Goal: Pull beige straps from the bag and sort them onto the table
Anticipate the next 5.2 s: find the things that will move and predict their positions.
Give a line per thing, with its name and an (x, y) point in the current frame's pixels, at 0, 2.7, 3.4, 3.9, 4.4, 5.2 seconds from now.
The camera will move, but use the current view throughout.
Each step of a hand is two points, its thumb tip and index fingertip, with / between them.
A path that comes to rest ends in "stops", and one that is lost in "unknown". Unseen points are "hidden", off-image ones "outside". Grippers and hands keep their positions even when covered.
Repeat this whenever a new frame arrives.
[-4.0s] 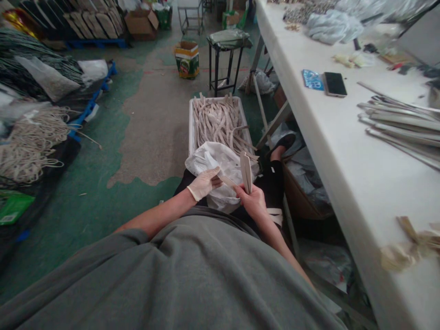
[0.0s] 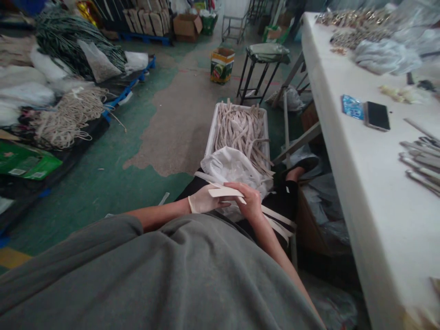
beige strap: (227, 192) (265, 182) (279, 182) (284, 173) (292, 203) (242, 182)
beige strap: (265, 213) hidden (257, 122) hidden hidden hidden
white plastic bag: (232, 172) (232, 172) (232, 172) (246, 178) (238, 185) (241, 178)
right hand: (230, 192)/(224, 189) (267, 183)/(262, 183) (275, 180)/(268, 183) (279, 177)/(273, 178) (285, 204)/(279, 201) (235, 188)/(230, 198)

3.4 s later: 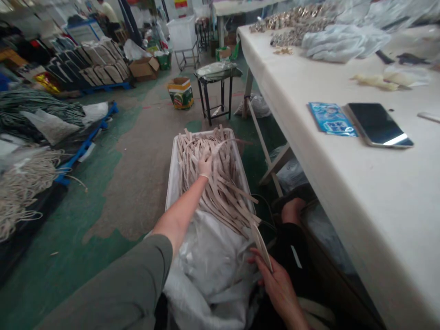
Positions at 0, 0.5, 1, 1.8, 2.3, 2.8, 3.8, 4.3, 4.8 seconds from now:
beige strap: (262, 247) (264, 234) outside (174, 328) (168, 328) outside outside outside hidden
beige strap: hidden hidden hidden (166, 325) (159, 326) outside outside outside outside
white plastic bag: (210, 270) (202, 270) (205, 262) (174, 284) stops
left hand: (210, 155)/(209, 150) (200, 210)/(205, 210) (203, 250)/(203, 240) outside outside outside (173, 323)/outside unknown
right hand: (254, 252)/(248, 247) (257, 248)/(252, 240) outside/(266, 320) outside outside outside outside outside outside

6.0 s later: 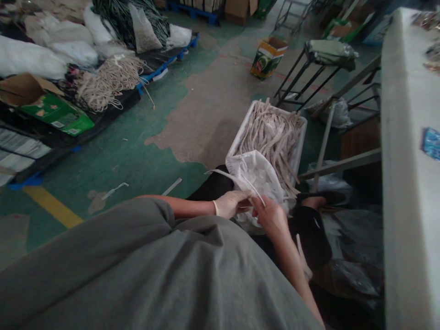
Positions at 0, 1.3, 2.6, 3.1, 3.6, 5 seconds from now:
beige strap: (256, 192) (406, 278) hidden (323, 271) (315, 206) (272, 193)
beige strap: (237, 182) (254, 206) hidden (283, 237) (287, 166) hidden
white plastic bag: (256, 183) (256, 183) (256, 183) (263, 188) (273, 194) (273, 194)
left hand: (250, 184)/(249, 191) (212, 152)/(220, 151) unknown
right hand: (257, 200)/(258, 216) (318, 244)/(307, 241) unknown

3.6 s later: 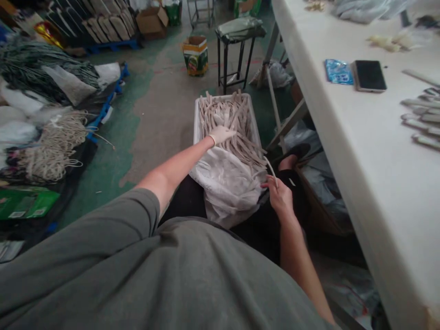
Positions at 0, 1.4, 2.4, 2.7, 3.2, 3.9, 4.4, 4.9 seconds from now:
beige strap: (272, 171) (219, 184) (222, 180) (231, 178) (223, 183) (229, 195) (222, 200) (219, 204)
left hand: (235, 133)/(229, 137) (199, 217)/(207, 219) (214, 202)/(215, 202) (217, 199)/(213, 198) (223, 218)/(220, 214) (209, 175)/(208, 182) (213, 177)/(214, 183) (214, 185)/(216, 188)
right hand: (269, 179)/(265, 178) (208, 192)/(210, 203) (217, 191)/(218, 195) (219, 193)/(220, 194) (223, 193)/(216, 191) (225, 207)/(226, 226) (218, 214)/(221, 234) (212, 216)/(219, 241)

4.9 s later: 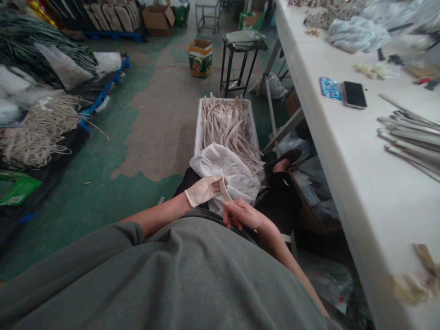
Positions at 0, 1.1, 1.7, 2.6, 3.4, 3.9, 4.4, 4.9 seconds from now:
beige strap: (226, 192) (193, 182) (207, 184) (202, 187) (201, 192) (207, 193) (218, 197) (214, 190)
left hand: (221, 176)/(223, 179) (197, 183)/(200, 184) (196, 175)/(199, 174) (183, 173)/(186, 173) (153, 165)/(155, 169) (200, 183)/(206, 192) (207, 184)/(208, 187) (212, 183)/(213, 186)
right hand: (222, 202)/(226, 226) (201, 190)/(208, 204) (213, 189)/(220, 199) (218, 195)/(223, 205) (222, 204)/(227, 215) (213, 194)/(216, 204) (227, 202)/(225, 195) (224, 197)/(224, 191)

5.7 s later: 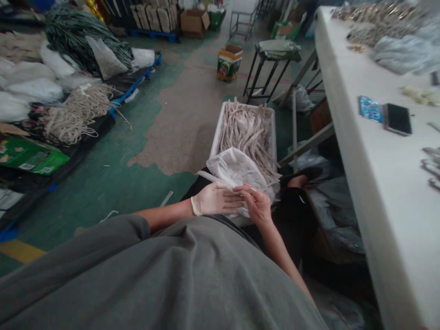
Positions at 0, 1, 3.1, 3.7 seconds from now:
beige strap: (230, 188) (272, 200) hidden hidden
white plastic bag: (239, 176) (239, 176) (243, 186) (249, 188)
left hand: (228, 186)/(237, 192) (265, 204)/(265, 202) (254, 191)/(247, 199) (254, 201)/(251, 201)
right hand: (243, 190)/(235, 193) (285, 182)/(272, 183) (274, 193)/(270, 191) (258, 178)/(254, 181)

